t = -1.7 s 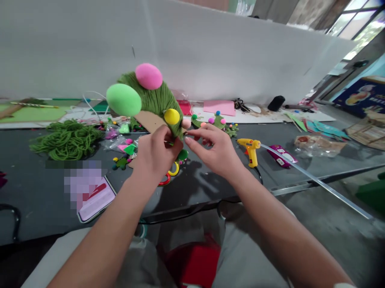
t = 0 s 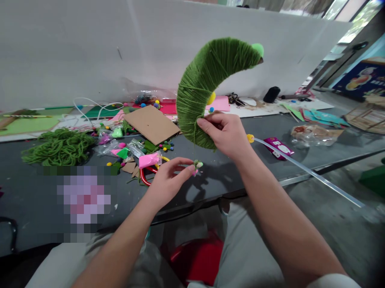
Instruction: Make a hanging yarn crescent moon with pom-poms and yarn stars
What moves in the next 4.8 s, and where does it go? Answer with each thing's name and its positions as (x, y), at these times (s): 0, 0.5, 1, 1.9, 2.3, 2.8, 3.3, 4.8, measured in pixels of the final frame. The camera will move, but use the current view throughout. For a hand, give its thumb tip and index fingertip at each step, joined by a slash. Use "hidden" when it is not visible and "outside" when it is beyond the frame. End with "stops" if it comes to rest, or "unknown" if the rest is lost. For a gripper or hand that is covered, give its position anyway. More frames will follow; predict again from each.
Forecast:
green yarn crescent moon with pom-poms: (203, 76) (199, 80) (201, 82) (182, 147) (182, 148) (184, 147) (185, 148) (181, 144)
green yarn star with small pom-poms: (197, 166) (194, 164) (199, 169) (199, 188) (199, 184) (202, 183) (200, 182) (208, 181)
left hand: (195, 167)/(194, 165) (194, 166)/(189, 148) (203, 171)/(200, 163) (203, 188)/(198, 180) (202, 183)/(197, 176) (203, 181)/(201, 176) (201, 181)/(199, 174) (189, 184)/(190, 179)
right hand: (198, 120)/(200, 131) (196, 124)/(203, 136) (197, 125)/(204, 137) (186, 153)/(196, 161) (185, 153)/(197, 159) (187, 151)/(199, 157) (200, 148)/(204, 154) (221, 170)/(219, 165)

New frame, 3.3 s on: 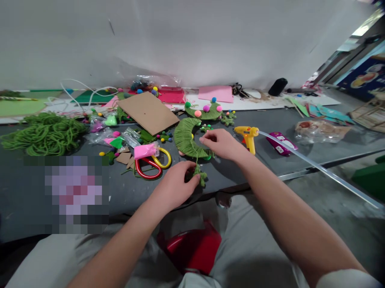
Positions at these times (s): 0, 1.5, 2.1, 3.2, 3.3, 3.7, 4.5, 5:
green yarn star with small pom-poms: (199, 175) (207, 174) stops
green yarn star with small pom-poms: (220, 135) (220, 135) (217, 134) (190, 148) (190, 148) (188, 148) (189, 153) (188, 160)
left hand: (200, 175)/(199, 168) (188, 178)/(188, 172) (183, 174)/(185, 172) (187, 156)/(182, 154) (187, 156)/(181, 153) (186, 155)/(178, 154) (184, 155)/(173, 155) (186, 161)/(174, 160)
right hand: (201, 140)/(204, 147) (222, 164)/(220, 159) (215, 138)/(214, 129) (193, 144)/(188, 136) (193, 144)/(187, 137) (192, 145)/(186, 139) (198, 152)/(193, 144) (198, 161)/(192, 157)

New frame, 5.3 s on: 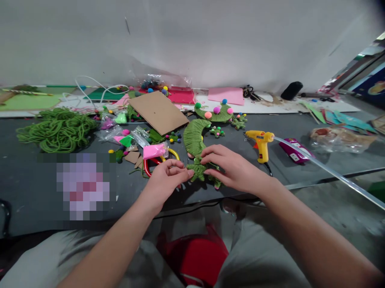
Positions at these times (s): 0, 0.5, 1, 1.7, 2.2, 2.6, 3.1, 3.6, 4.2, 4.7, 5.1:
green yarn star with small pom-poms: (198, 171) (198, 179) (193, 176) (192, 175) (193, 176) stops
loose bundle of green yarn: (59, 130) (59, 130) (59, 130) (59, 130) (59, 130) (59, 130) (51, 126) (29, 126) outside (3, 137) (22, 133)
left hand: (195, 170)/(184, 168) (196, 180)/(184, 178) (192, 182)/(181, 181) (189, 184)/(181, 180) (190, 188)/(185, 183) (101, 144)/(95, 142) (76, 138)/(69, 145) (64, 144)/(63, 145) (54, 145)/(48, 142) (64, 145)/(57, 140) (58, 133)/(61, 135)
right hand: (208, 172)/(203, 167) (208, 178)/(205, 177) (206, 179)/(201, 175) (200, 188)/(196, 172) (199, 186)/(199, 174) (197, 179)/(196, 169) (188, 171)/(186, 167) (87, 152)/(85, 157) (66, 145)/(64, 143) (94, 150)/(86, 146) (112, 139)/(104, 140)

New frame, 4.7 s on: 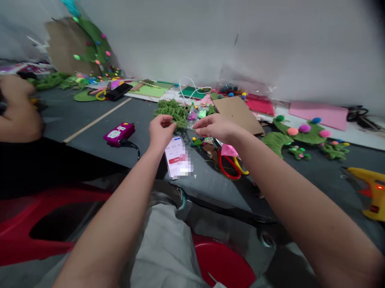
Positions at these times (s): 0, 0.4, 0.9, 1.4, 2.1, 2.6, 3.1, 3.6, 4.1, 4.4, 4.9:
loose bundle of green yarn: (172, 112) (181, 111) (181, 109) (179, 108) (174, 108) (179, 108) (175, 108) (173, 108) (173, 108) (178, 107) (182, 106)
left hand: (175, 124)/(173, 119) (180, 115)/(179, 117) (182, 115)/(186, 115) (180, 115)/(184, 113) (176, 110)/(179, 110) (170, 113)/(173, 110) (176, 109)/(178, 108) (176, 108)/(180, 106) (177, 109)/(180, 106) (173, 111)/(177, 107) (174, 112)/(178, 107)
right hand: (196, 133)/(194, 129) (205, 129)/(202, 128) (190, 154)/(186, 158) (203, 109)/(197, 102) (184, 124)/(183, 130) (209, 150)/(226, 154) (182, 124)/(187, 126) (177, 122)/(181, 118) (179, 123)/(178, 128) (186, 138)/(193, 142) (222, 111)/(229, 117)

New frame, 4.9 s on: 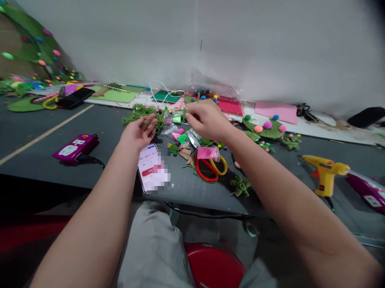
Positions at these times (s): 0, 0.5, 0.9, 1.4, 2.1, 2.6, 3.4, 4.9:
loose bundle of green yarn: (142, 115) (137, 119) (139, 115) (139, 113) (140, 114) (140, 114) (127, 115) (141, 114)
left hand: (143, 119)/(147, 114) (137, 119)/(141, 114) (141, 118)/(143, 110) (144, 116)/(147, 112) (145, 116)/(147, 115) (144, 117)/(148, 113) (139, 118)/(141, 118) (147, 115)/(149, 115)
right hand: (190, 116)/(197, 123) (207, 215)/(236, 212) (187, 102)/(188, 113) (151, 138)/(152, 135) (159, 126)/(159, 126) (155, 128)/(160, 134) (211, 173)/(223, 182) (153, 136)/(150, 130)

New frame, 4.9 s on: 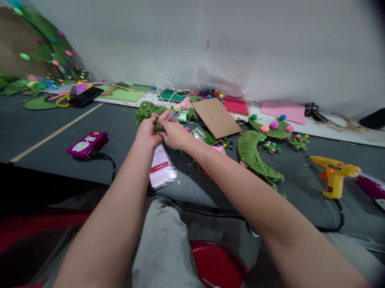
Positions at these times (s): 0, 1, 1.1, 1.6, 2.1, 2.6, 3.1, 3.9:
left hand: (156, 114)/(158, 113) (151, 113)/(152, 115) (151, 114)/(152, 115) (155, 113)/(156, 115) (159, 114)/(159, 116) (163, 116)/(164, 117) (161, 116)/(164, 115) (159, 119)/(168, 116)
right hand: (161, 134)/(158, 128) (350, 107)/(317, 146) (345, 113)/(318, 149) (174, 115)/(179, 121) (163, 117)/(168, 123) (165, 118)/(166, 121) (168, 119)/(168, 121) (165, 130)/(166, 133)

